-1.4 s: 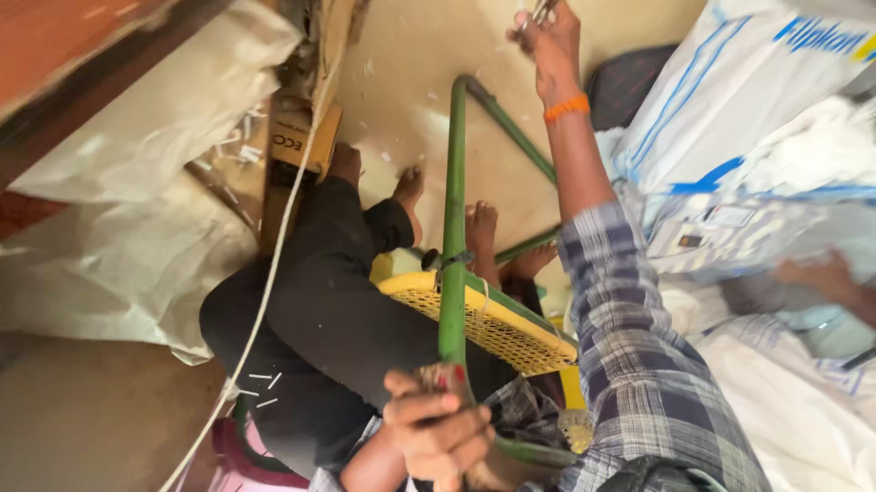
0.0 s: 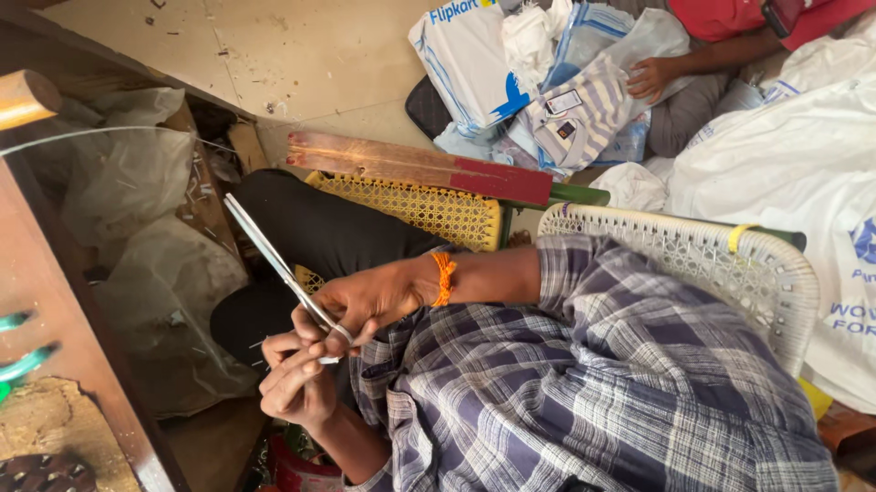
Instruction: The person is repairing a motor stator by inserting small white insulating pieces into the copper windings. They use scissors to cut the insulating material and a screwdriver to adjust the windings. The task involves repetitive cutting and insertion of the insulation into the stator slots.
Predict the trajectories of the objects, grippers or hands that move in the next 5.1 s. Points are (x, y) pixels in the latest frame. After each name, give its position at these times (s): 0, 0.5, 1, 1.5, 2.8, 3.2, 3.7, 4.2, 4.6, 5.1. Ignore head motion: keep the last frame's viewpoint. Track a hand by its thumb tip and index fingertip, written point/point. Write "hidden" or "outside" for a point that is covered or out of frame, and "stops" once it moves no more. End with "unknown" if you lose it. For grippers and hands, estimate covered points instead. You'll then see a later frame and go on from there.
long steel scissors: (290, 279) (285, 202) (293, 221) (302, 235) (313, 176) (307, 274) stops
small white insulation piece: hidden hidden (300, 276) (269, 295) (216, 302) (216, 306) (229, 309) (233, 305) stops
left hand: (330, 363)/(317, 359) (286, 279)/(286, 269) (286, 282)/(293, 277) (264, 303)/(270, 300) (217, 322)/(208, 304) (209, 317)/(209, 306) (219, 319)/(223, 309) (223, 314)/(230, 304) stops
right hand: (330, 354)/(322, 344) (295, 290)/(282, 262) (297, 297)/(307, 274) (331, 296)/(320, 286) (340, 236)/(332, 221) (377, 313)/(344, 301) (373, 308)/(351, 298) (373, 306)/(349, 299) (375, 310)/(349, 301) (368, 295)/(354, 293)

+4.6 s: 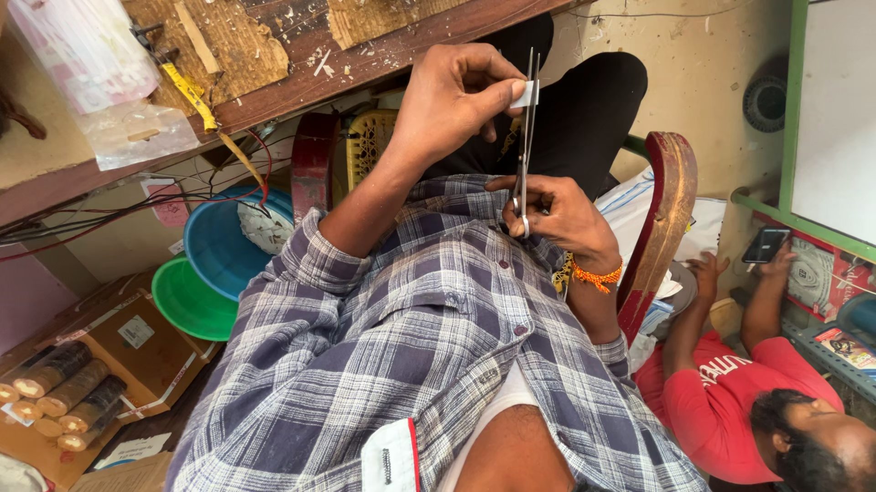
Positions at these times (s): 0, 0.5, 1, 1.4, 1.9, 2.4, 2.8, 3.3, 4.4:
long steel scissors: (527, 148) (523, 146) (641, 103) (574, 123) (525, 160) (528, 162) (525, 157) (556, 141) outside
small white insulation piece: (526, 93) (521, 93) (521, 64) (529, 95) (526, 106) (521, 102) (519, 100) (521, 61) (537, 95)
left hand: (519, 81)/(522, 85) (513, 80)/(516, 87) (523, 73)/(537, 52) (527, 89)/(533, 86) (523, 97)/(523, 100) (518, 94)/(519, 97) (516, 90)/(515, 96) (511, 67)/(509, 63) (517, 119)/(529, 95)
right hand: (507, 231)/(492, 188) (515, 218)/(498, 191) (574, 177)/(558, 120) (516, 196)/(511, 144) (505, 246)/(488, 199) (511, 249)/(494, 206) (511, 240)/(499, 205) (524, 207)/(516, 177) outside

